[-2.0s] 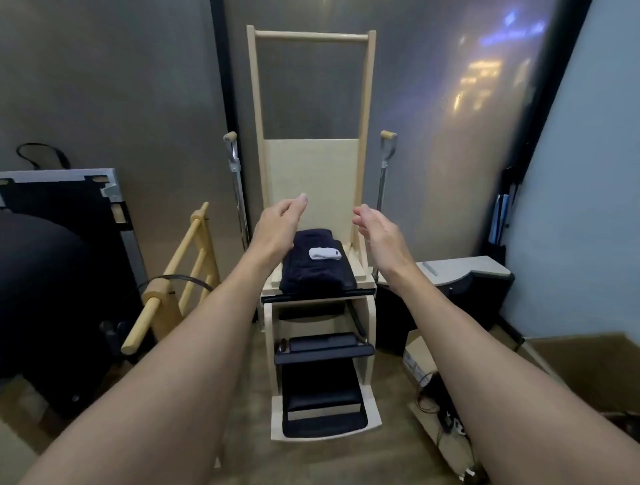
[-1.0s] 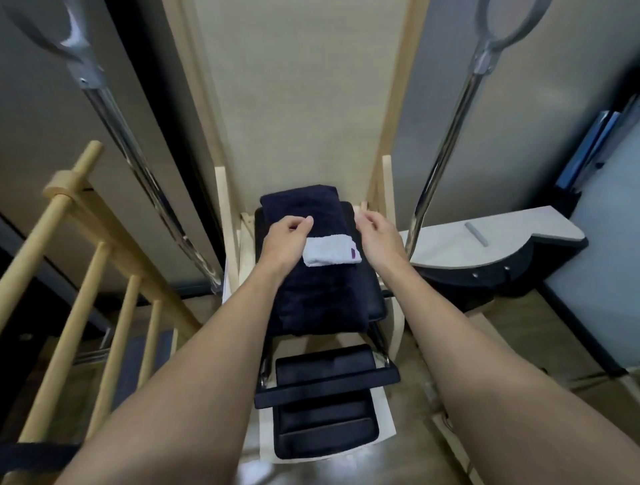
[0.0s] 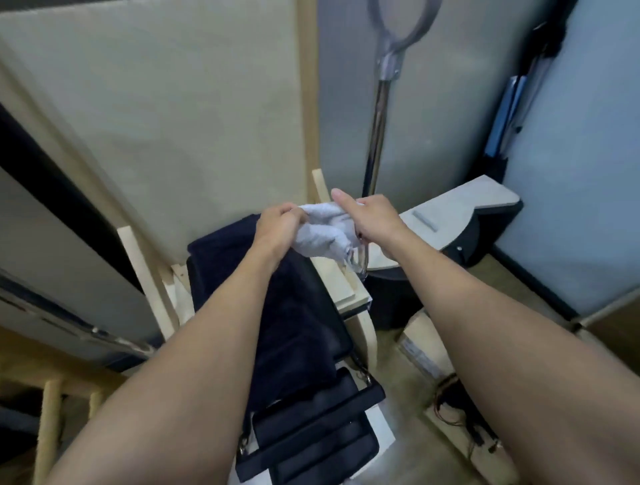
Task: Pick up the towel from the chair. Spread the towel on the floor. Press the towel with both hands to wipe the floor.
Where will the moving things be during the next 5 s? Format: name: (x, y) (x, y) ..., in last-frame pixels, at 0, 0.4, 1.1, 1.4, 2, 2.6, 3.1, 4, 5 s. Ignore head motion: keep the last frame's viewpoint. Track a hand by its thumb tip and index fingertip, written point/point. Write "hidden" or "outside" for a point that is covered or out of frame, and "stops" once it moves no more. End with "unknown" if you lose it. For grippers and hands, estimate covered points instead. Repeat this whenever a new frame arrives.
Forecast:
small white towel: (326, 232) (515, 215) hidden hidden outside outside outside outside outside
left hand: (304, 218)/(311, 222) (479, 206)/(489, 217) unknown
right hand: (331, 191)/(352, 224) (544, 190)/(534, 187) unknown

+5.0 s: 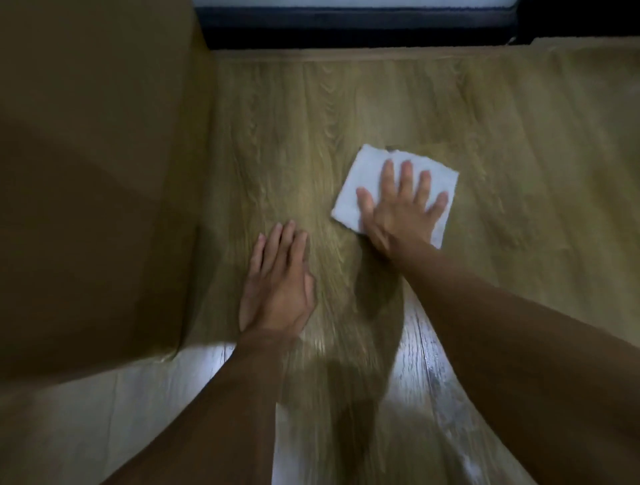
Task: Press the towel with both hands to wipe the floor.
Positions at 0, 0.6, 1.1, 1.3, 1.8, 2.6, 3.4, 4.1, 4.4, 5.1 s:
small white towel: (397, 197) (321, 176) (359, 193) (358, 211) (384, 270) (348, 334) (377, 322) (431, 296) (484, 370) (481, 335)
left hand: (304, 268)/(297, 234) (302, 264)/(290, 231) (301, 264)/(291, 228) (299, 262)/(290, 227) (304, 337)/(284, 299) (303, 336)/(291, 305) (371, 336)/(343, 293) (426, 314)/(405, 273) (479, 383)/(453, 332) (480, 359)/(461, 312)
right hand: (366, 192)/(390, 165) (296, 182)/(302, 152) (333, 197)/(335, 164) (339, 232)/(339, 196) (358, 281)/(356, 240) (329, 368)/(315, 319) (389, 348)/(373, 306) (451, 328)/(437, 286) (508, 411)/(492, 357) (494, 366)/(476, 313)

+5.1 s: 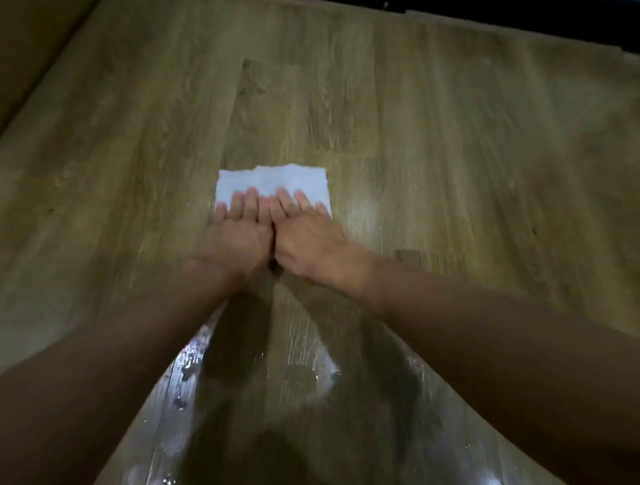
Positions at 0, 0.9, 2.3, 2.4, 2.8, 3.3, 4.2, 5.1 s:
small white towel: (272, 206) (394, 219) (467, 219) (463, 203) (486, 252) (491, 235) (544, 208) (612, 246)
left hand: (267, 228)/(260, 185) (390, 241)/(378, 203) (462, 231)/(453, 199) (458, 218)/(445, 186) (480, 257)/(463, 220) (484, 245)/(471, 210) (544, 229)/(527, 197) (612, 265)/(594, 225)
right hand: (274, 232)/(270, 186) (408, 249)/(399, 209) (474, 255)/(472, 213) (476, 235)/(472, 197) (506, 282)/(495, 245) (517, 264)/(505, 230) (573, 246)/(558, 208) (623, 276)/(622, 236)

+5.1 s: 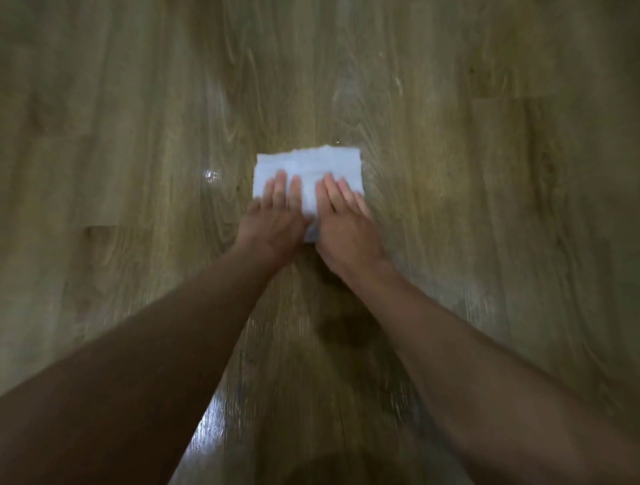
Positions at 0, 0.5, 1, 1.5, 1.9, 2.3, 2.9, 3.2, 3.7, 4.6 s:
small white towel: (309, 193) (338, 220) (350, 200) (350, 172) (367, 154) (426, 198) (444, 195) (444, 164) (453, 148) (567, 242)
left hand: (306, 215)/(292, 173) (337, 228)/(323, 188) (344, 219)/(338, 179) (352, 194)/(344, 155) (375, 176)/(355, 142) (421, 213)/(420, 174) (435, 211)/(421, 164) (448, 180)/(427, 144) (458, 182)/(440, 140) (575, 278)/(555, 223)
right hand: (317, 225)/(325, 180) (357, 242)/(356, 200) (371, 242)/(367, 201) (376, 214)/(371, 178) (404, 183)/(389, 146) (457, 224)/(442, 188) (448, 207)/(453, 173) (456, 172)/(452, 144) (465, 159)/(459, 132) (574, 274)/(579, 231)

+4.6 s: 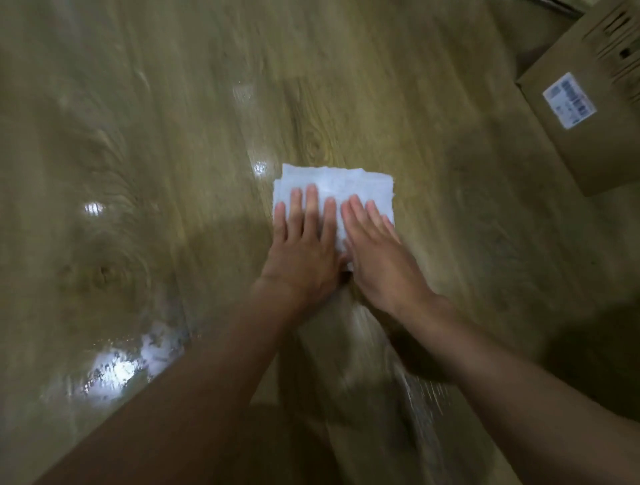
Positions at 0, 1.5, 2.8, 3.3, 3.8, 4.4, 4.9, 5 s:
small white towel: (334, 217) (472, 198) (488, 319) (478, 282) (408, 296) (323, 308) (265, 385) (248, 317)
left hand: (340, 252)/(321, 201) (472, 232)/(476, 191) (461, 346)/(472, 310) (460, 307)/(479, 265) (390, 333)/(397, 284) (300, 325)/(302, 276) (226, 423)/(218, 358) (222, 358)/(211, 296)
right hand: (350, 246)/(346, 203) (483, 237)/(491, 205) (486, 338)/(494, 305) (475, 285)/(492, 256) (410, 297)/(420, 263) (321, 311)/(329, 271) (251, 383)/(256, 336) (241, 322)/(243, 281)

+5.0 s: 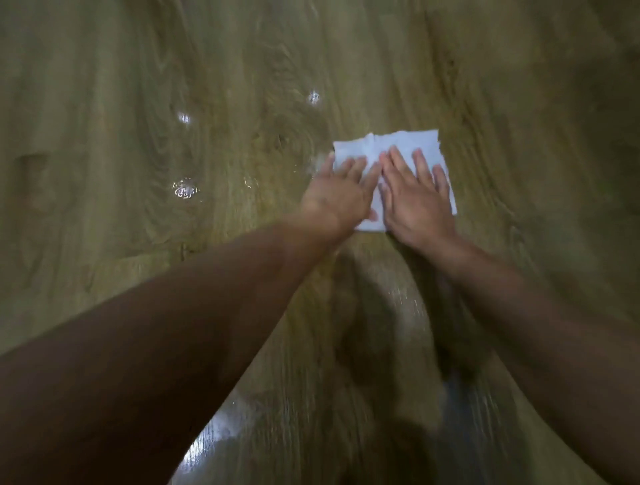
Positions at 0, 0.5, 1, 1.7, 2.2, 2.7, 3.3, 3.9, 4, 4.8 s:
small white towel: (393, 181) (364, 262) (329, 208) (294, 208) (264, 159) (250, 163) (236, 207) (194, 224) (183, 181) (156, 199)
left hand: (370, 208)/(366, 160) (335, 270)/(338, 225) (311, 227)/(301, 189) (275, 234)/(268, 197) (251, 186)/(237, 149) (229, 181)/(222, 145) (211, 220)/(200, 175) (154, 249)/(154, 204) (157, 221)/(149, 177) (133, 228)/(124, 187)
right hand: (387, 184)/(387, 156) (350, 276)/(357, 241) (321, 236)/(323, 196) (285, 242)/(287, 206) (258, 184)/(256, 156) (239, 174)/(241, 145) (228, 215)/(227, 183) (176, 231)/(181, 196) (176, 191)/(176, 159) (153, 227)/(149, 187)

